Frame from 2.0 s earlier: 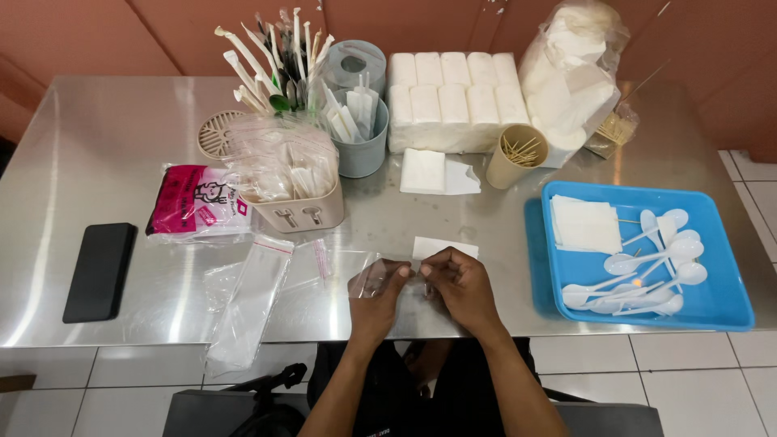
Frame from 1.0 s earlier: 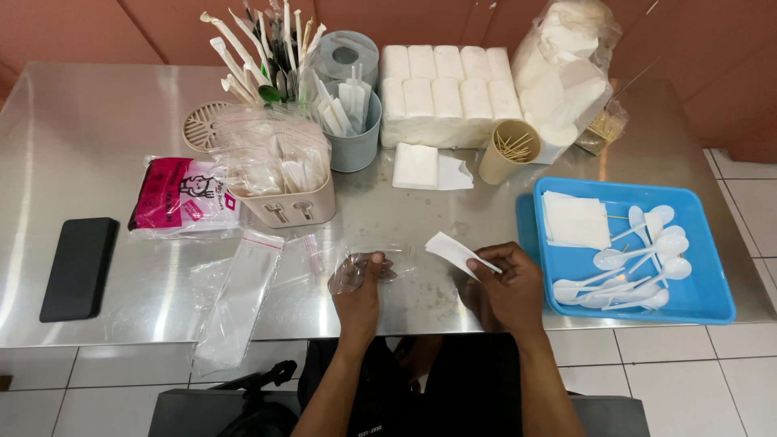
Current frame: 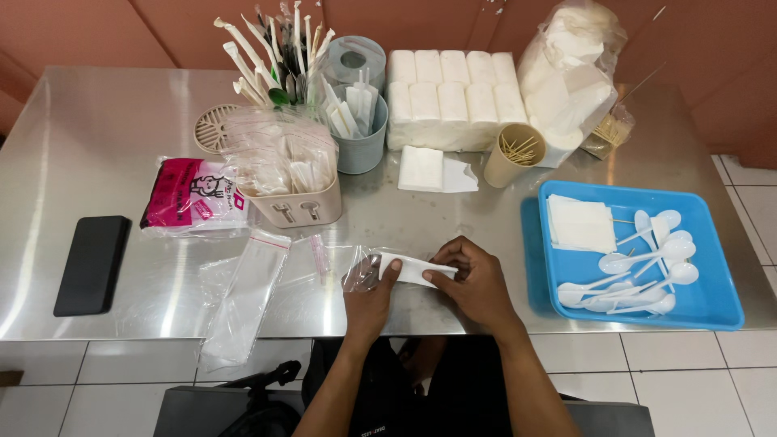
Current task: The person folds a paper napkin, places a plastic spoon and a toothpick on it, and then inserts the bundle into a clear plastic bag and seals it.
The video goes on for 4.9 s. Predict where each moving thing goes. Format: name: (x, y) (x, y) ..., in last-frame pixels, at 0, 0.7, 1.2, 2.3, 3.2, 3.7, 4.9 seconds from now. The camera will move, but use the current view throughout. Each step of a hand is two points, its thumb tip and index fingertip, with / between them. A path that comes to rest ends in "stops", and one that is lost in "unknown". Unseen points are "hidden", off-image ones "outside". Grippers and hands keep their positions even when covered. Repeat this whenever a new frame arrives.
folded white paper napkin: (415, 269) (408, 270) (418, 271) (403, 267) (401, 263) (394, 258) (388, 259)
clear plastic bag: (386, 269) (393, 270) (394, 268) (400, 264) (402, 260) (404, 259) (397, 258)
white plastic spoon: (657, 257) (657, 257) (657, 257) (657, 257) (657, 257) (657, 257) (524, 265)
left hand: (400, 261)/(395, 263) (401, 259)/(397, 259) (343, 257)/(370, 231) (354, 250)/(379, 238) (401, 262)/(406, 276) (399, 257)/(404, 300) (389, 267)/(395, 264)
right hand: (427, 274)/(436, 261) (430, 271)/(429, 256) (445, 272)/(448, 266) (433, 272)/(438, 272) (442, 267)/(449, 263) (568, 249)/(567, 249) (554, 257)/(590, 249)

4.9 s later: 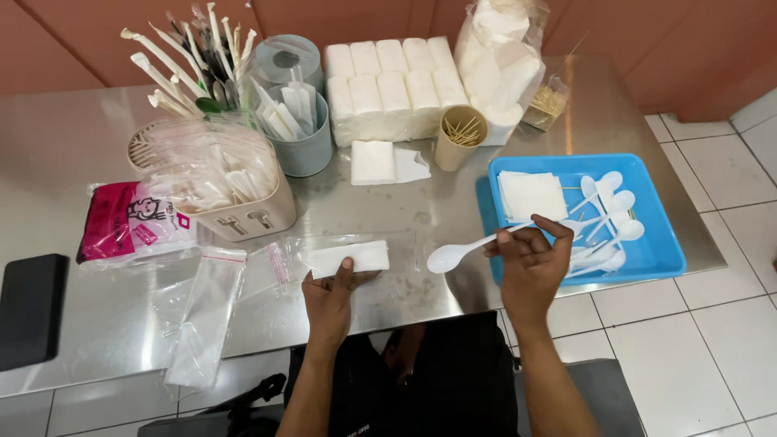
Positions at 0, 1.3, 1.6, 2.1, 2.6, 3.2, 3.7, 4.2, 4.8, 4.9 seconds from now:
clear plastic bag: (357, 256) (349, 256) (347, 260) (344, 260) (341, 258) (352, 257) (354, 256) (354, 256) (348, 257) (347, 257)
white plastic spoon: (476, 245) (375, 256) (355, 262) (343, 262) (341, 261) (351, 258) (351, 259) (349, 261) (341, 263) (341, 263)
wooden toothpick: hidden hidden hidden hidden hidden hidden hidden (568, 208) (410, 251) (406, 252)
left hand: (349, 266)/(356, 263) (353, 255)/(364, 262) (349, 263)/(362, 264) (344, 261)/(357, 260) (343, 255)/(350, 246) (347, 261)/(336, 301) (350, 261)/(355, 276) (350, 261)/(336, 303) (348, 253)/(344, 284) (348, 253)/(342, 287)
right hand: (503, 234)/(536, 221) (401, 254)/(405, 253) (393, 259)/(396, 259) (391, 261)/(385, 259) (395, 262)/(387, 259) (496, 223)/(492, 218) (581, 210)/(591, 212) (598, 207)/(593, 205) (434, 249)/(432, 250) (427, 250)/(425, 250)

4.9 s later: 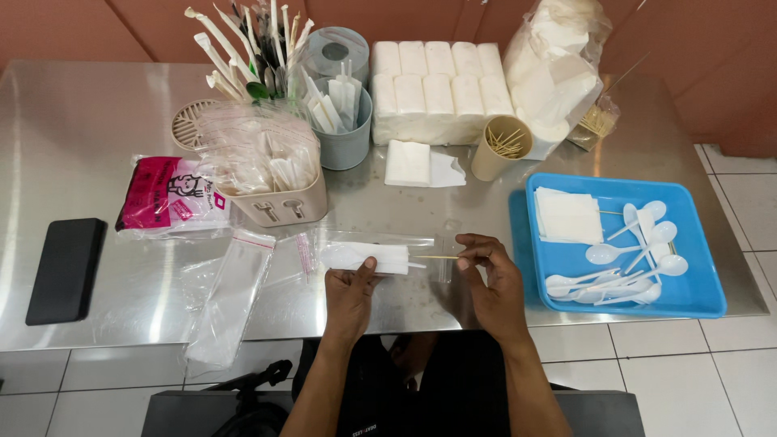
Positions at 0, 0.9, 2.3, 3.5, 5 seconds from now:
folded white paper napkin: (369, 257) (372, 261) (366, 259) (414, 287) (411, 299)
clear plastic bag: (379, 255) (378, 260) (374, 258) (411, 291) (409, 304)
white plastic spoon: (373, 260) (374, 263) (370, 261) (414, 290) (411, 304)
wooden toothpick: (438, 257) (407, 260) hidden hidden hidden
left hand: (379, 251)/(371, 284) (388, 267)/(380, 274) (382, 264)/(371, 256) (409, 249)/(404, 234) (398, 254)/(415, 248)
right hand: (460, 257)/(458, 257) (424, 263)/(425, 262) (420, 271)/(426, 268) (425, 235)/(425, 221) (418, 242)/(413, 247)

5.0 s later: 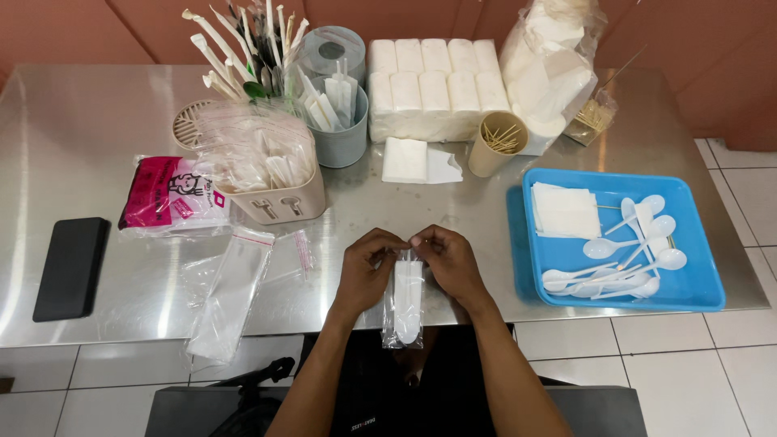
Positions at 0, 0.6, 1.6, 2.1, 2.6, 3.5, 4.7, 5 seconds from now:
folded white paper napkin: (408, 295) (406, 295) (405, 298) (404, 303) (387, 198) hidden hidden hidden
clear plastic bag: (406, 300) (404, 300) (402, 301) (402, 307) (387, 202) hidden hidden hidden
white plastic spoon: (408, 300) (406, 299) (405, 300) (403, 305) (387, 202) hidden hidden hidden
left hand: (395, 251)/(411, 245) (413, 246)/(409, 246) (405, 247)/(406, 245) (411, 256)/(413, 237) (390, 155)/(397, 149) (297, 83)/(304, 75) (389, 259)/(380, 242) (384, 255)/(377, 241)
right hand: (414, 238)/(410, 243) (410, 241)/(408, 248) (414, 241)/(413, 251) (415, 248)/(412, 255) (427, 242)/(418, 232) (426, 236)/(422, 225) (449, 262)/(445, 258) (540, 250)/(538, 241)

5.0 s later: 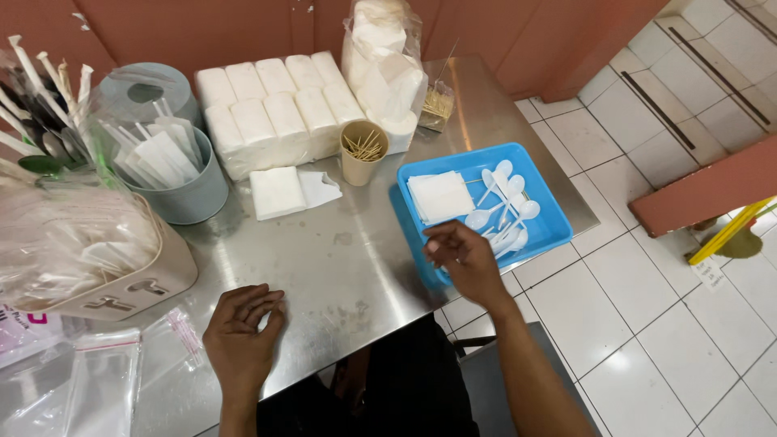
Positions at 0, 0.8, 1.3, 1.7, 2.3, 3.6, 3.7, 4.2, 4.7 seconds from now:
folded white paper napkin: (506, 189) (501, 179) (498, 177) (427, 234) (306, 302) (308, 301) (308, 303) (309, 292) (314, 274)
left hand: (282, 303)/(269, 292) (270, 293)/(273, 289) (270, 294)/(273, 288) (278, 295)/(279, 287) (274, 295)/(277, 293) (290, 300)/(285, 294) (290, 300)/(290, 299) (281, 299)/(281, 295) (214, 373)/(178, 361)
right hand: (429, 245)/(425, 237) (490, 180)/(508, 176) (508, 170)/(507, 169) (433, 208)/(433, 216) (319, 304)/(318, 300) (332, 291)/(330, 286) (331, 287)/(330, 282) (329, 270)/(329, 263) (340, 262)/(341, 257)

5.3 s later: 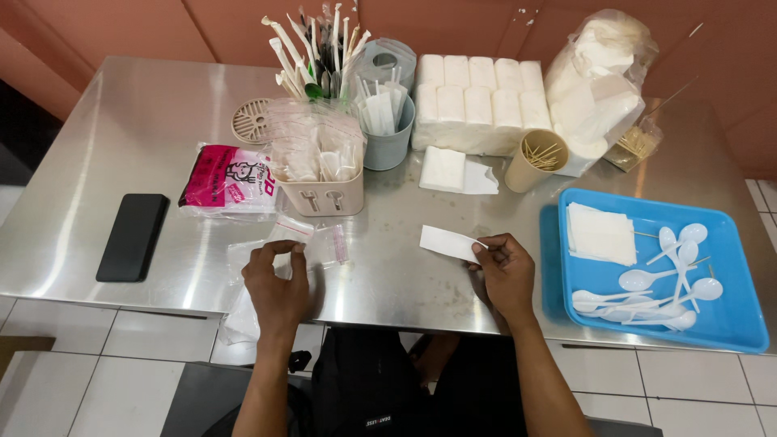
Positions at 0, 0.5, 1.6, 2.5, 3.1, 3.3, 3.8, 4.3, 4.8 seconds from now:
folded white paper napkin: (452, 244) (453, 243) (450, 237) (450, 237) (455, 244) (457, 245) (467, 254) (449, 262) (420, 259)
clear plastic bag: (303, 251) (302, 251) (447, 263) (409, 263) (397, 260) (396, 259) (392, 257) (396, 261) (400, 259)
left hand: (297, 248)/(298, 246) (284, 243)/(288, 242) (454, 283)/(451, 277) (428, 266)/(424, 244) (408, 244)/(411, 252) (406, 246)/(408, 252) (403, 244)/(406, 250) (409, 245)/(410, 254) (415, 246)/(415, 256)
right hand: (475, 246)/(478, 243) (478, 248)/(480, 238) (457, 246)/(453, 247) (442, 252)/(439, 256) (466, 254)/(472, 251) (467, 255)/(476, 242) (485, 258)/(489, 255) (466, 265)/(471, 260) (433, 261)/(445, 251)

